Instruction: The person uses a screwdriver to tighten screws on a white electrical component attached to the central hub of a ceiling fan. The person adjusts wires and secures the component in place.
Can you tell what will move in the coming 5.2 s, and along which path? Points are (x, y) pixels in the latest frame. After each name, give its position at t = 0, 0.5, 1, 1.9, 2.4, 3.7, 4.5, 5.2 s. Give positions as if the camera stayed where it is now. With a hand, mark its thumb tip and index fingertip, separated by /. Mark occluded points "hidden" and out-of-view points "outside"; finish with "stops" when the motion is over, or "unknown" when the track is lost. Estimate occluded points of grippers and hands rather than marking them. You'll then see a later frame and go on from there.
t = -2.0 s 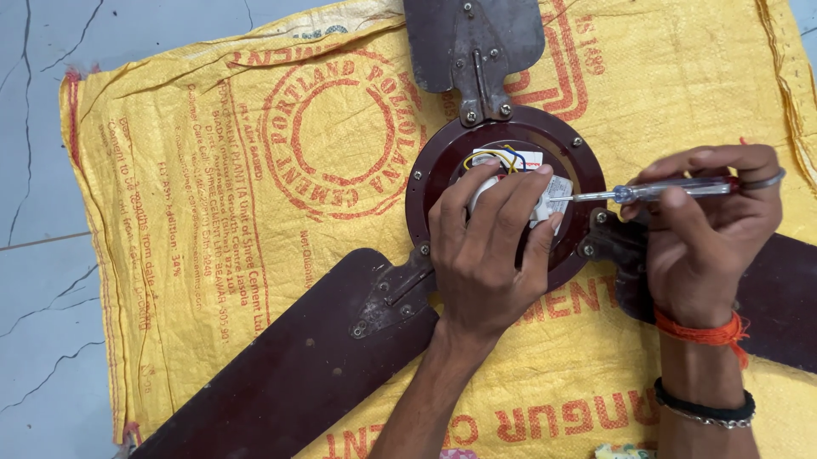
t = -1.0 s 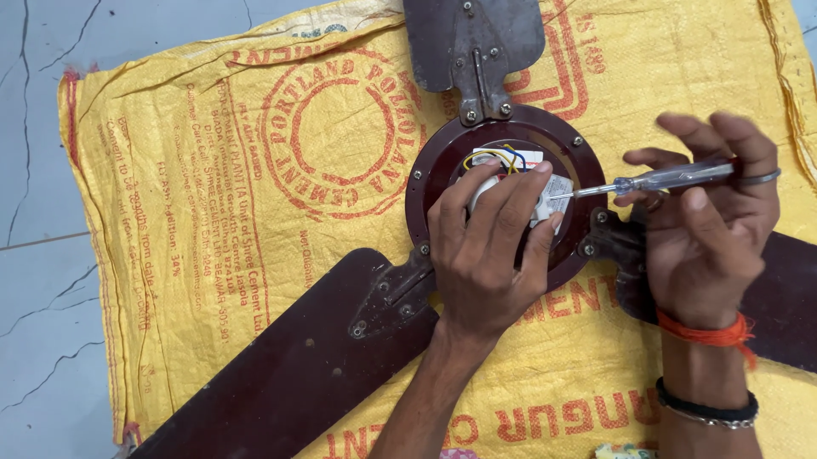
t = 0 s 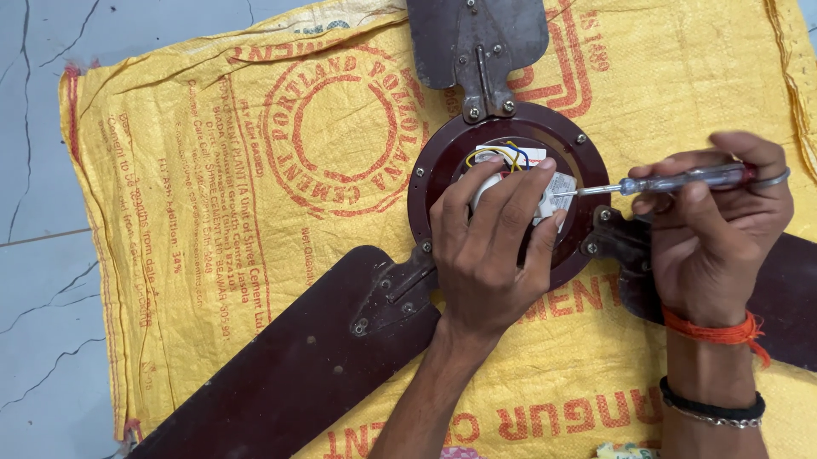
right hand: (695, 179)/(712, 153) (680, 184)/(711, 146) (674, 166)/(693, 160) (681, 172)/(710, 123) (678, 172)/(688, 171) (670, 171)/(689, 157) (666, 166)/(693, 155) (662, 170)/(682, 176)

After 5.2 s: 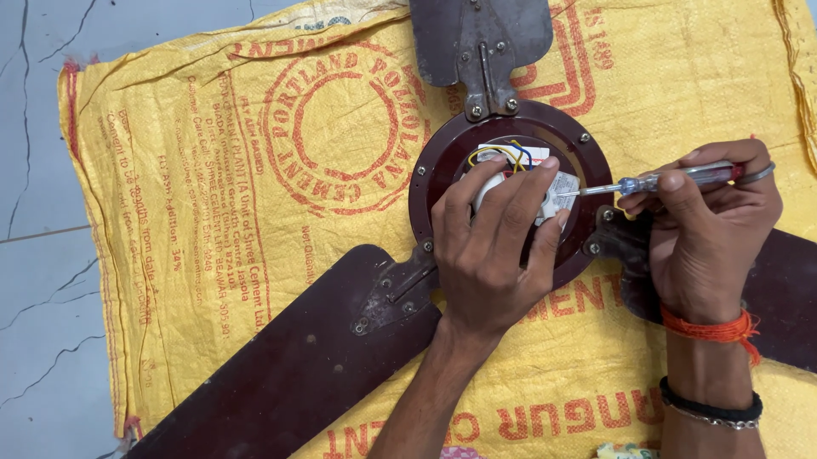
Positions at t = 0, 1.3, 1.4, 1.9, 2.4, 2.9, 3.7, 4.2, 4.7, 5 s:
clear tester screwdriver: (655, 182) (657, 197) (656, 195) (647, 182) (651, 187) (651, 184) (651, 181) (652, 186) (683, 176) (682, 177)
right hand: (667, 168)/(688, 174) (677, 188)/(686, 184) (672, 192)/(689, 178) (662, 188)/(699, 157) (667, 182)/(695, 171) (697, 171)/(694, 171) (664, 189)/(702, 151) (666, 198)/(709, 149) (709, 181)/(756, 147) (705, 179)/(751, 148)

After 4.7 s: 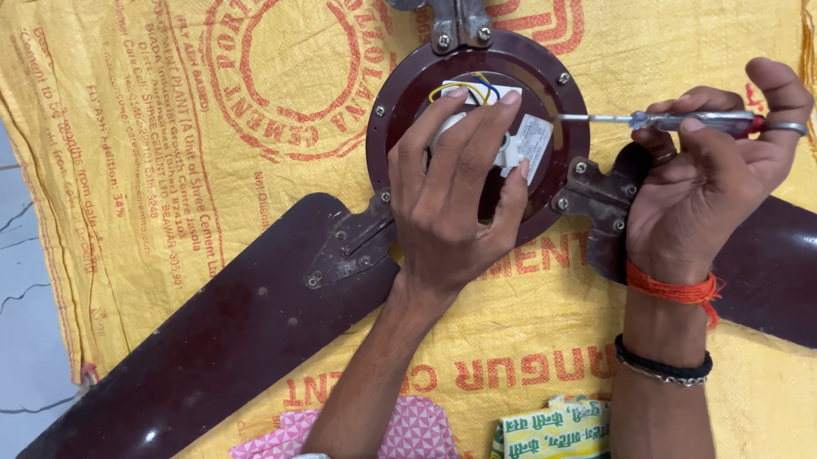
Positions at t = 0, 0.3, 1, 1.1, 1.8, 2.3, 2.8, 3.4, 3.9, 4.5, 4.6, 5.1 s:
clear tester screwdriver: (664, 120) (663, 121) (638, 124) (628, 126) (656, 121) (653, 121) (652, 119) (636, 123) (657, 126) (651, 123) (639, 125) (628, 126)
right hand: (690, 127)/(750, 87) (686, 125)/(745, 88) (663, 117)/(702, 84) (658, 120)/(694, 88) (682, 120)/(726, 89) (680, 116)/(724, 85) (679, 113)/(720, 80) (661, 115)/(700, 87) (688, 122)/(729, 100) (681, 126)/(722, 95) (668, 127)/(707, 97) (651, 132)/(690, 102)

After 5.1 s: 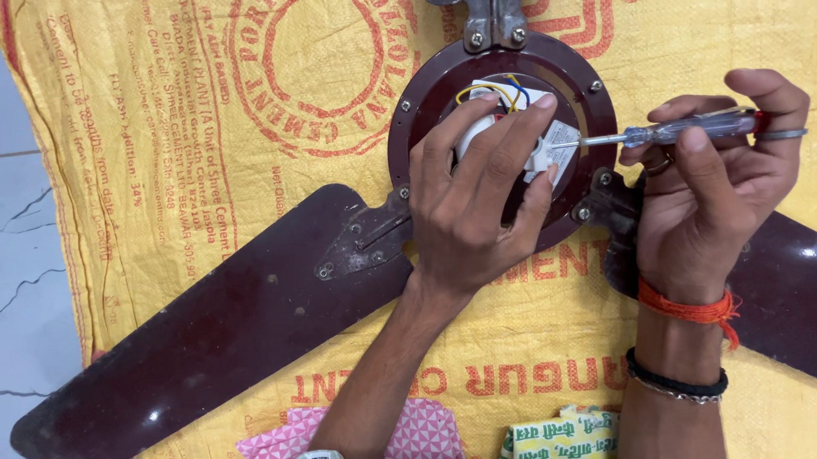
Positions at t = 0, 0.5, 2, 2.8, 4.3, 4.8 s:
right hand: (685, 141)/(727, 111) (705, 133)/(725, 115) (696, 125)/(717, 111) (689, 135)/(728, 95) (718, 119)/(713, 127) (719, 134)/(727, 113)

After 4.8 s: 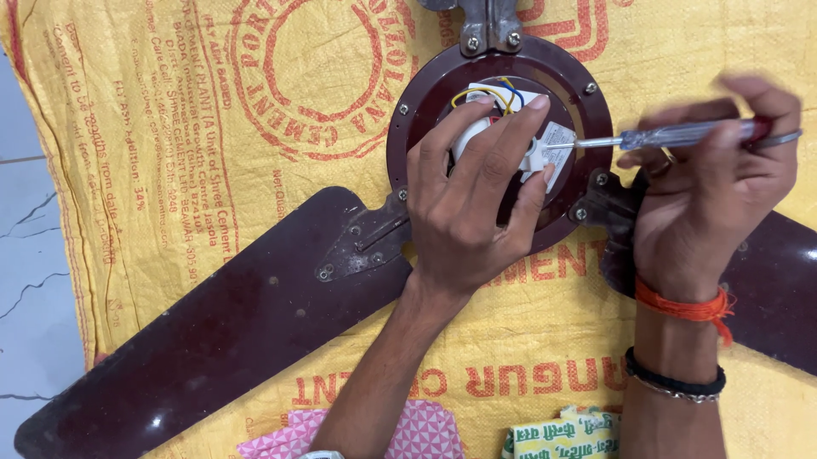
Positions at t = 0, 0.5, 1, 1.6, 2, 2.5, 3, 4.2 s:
right hand: (709, 133)/(717, 113) (685, 137)/(731, 96) (689, 136)/(721, 114) (724, 125)/(731, 116) (706, 132)/(717, 128) (697, 123)/(715, 124) (695, 106)/(721, 93) (719, 129)/(738, 90)

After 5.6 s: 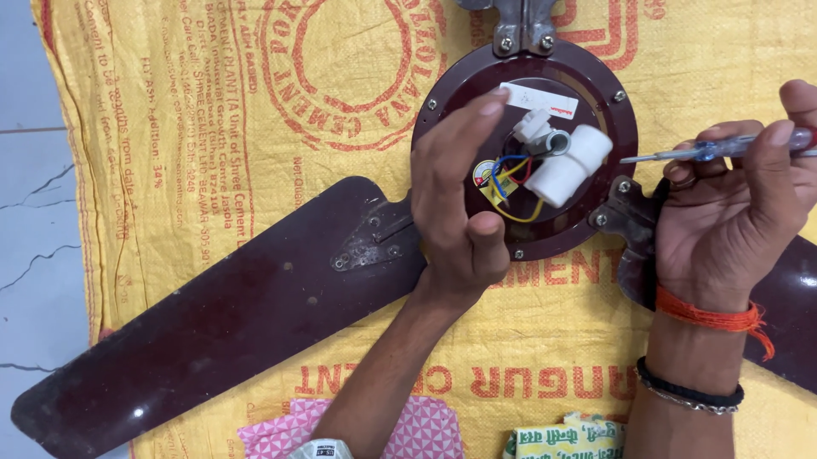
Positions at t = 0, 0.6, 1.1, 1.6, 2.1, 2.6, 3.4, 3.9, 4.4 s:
clear tester screwdriver: (723, 149) (715, 151) (728, 147) (744, 126) (737, 129) (728, 130) (678, 146) stops
white capacitor assembly with wires: (562, 159) (552, 126) (518, 127) (515, 158) (512, 156) (518, 163) (537, 174) stops
left hand: (484, 214)/(493, 112) (506, 178)/(512, 120) (455, 186)/(458, 116) (494, 140)/(497, 103) (512, 141)/(496, 102) (519, 162)/(523, 128) (535, 164)/(537, 127) stops
right hand: (773, 150)/(767, 127) (764, 150)/(765, 121) (778, 154)/(773, 122) (786, 151)/(779, 124) (785, 143)/(772, 126) (776, 142)/(768, 130) (702, 143)/(746, 114) (697, 142)/(746, 115) (702, 147)/(742, 129)

